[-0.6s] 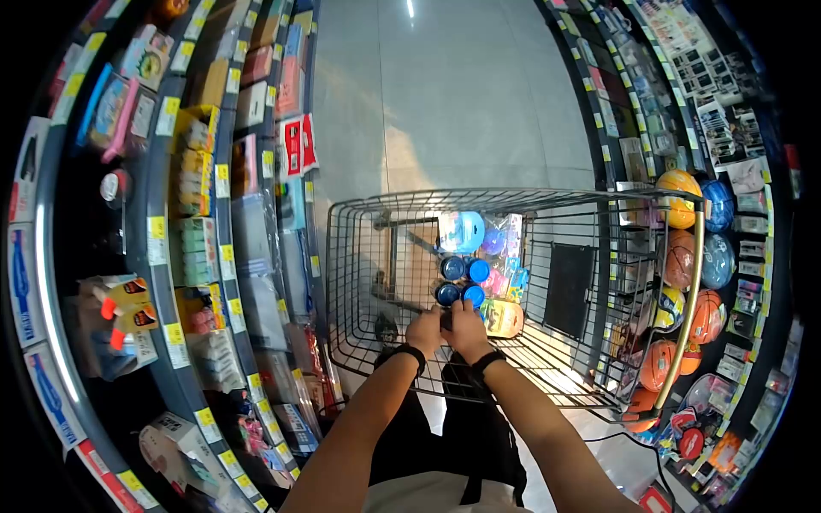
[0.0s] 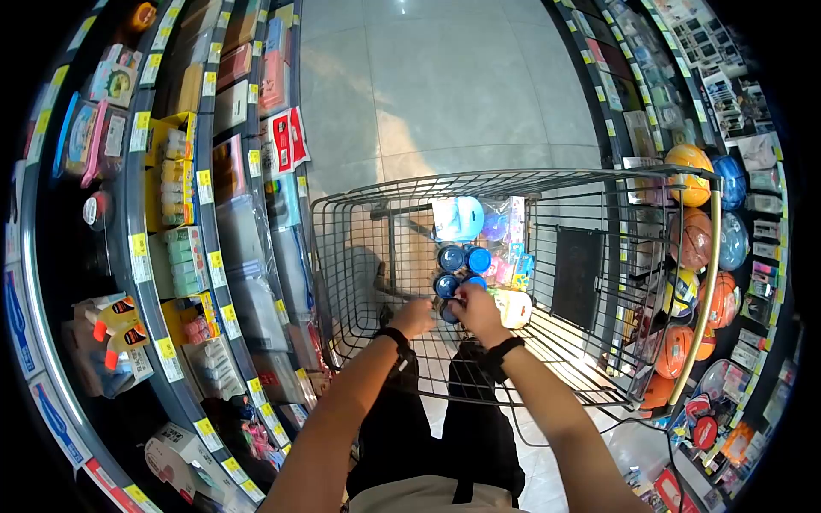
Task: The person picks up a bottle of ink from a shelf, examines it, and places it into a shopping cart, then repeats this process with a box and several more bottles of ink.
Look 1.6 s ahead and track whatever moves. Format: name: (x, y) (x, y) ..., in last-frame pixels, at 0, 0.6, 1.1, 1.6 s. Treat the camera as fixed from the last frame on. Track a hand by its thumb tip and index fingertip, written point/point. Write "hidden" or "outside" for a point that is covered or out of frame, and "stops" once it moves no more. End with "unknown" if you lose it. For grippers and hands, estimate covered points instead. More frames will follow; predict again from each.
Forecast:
left hand: (434, 320)/(426, 303) (449, 214)/(433, 201) (451, 210)/(433, 204) (440, 203)/(449, 210)
right hand: (452, 304)/(461, 294) (471, 207)/(480, 207) (479, 212)/(482, 206) (482, 207)/(490, 208)

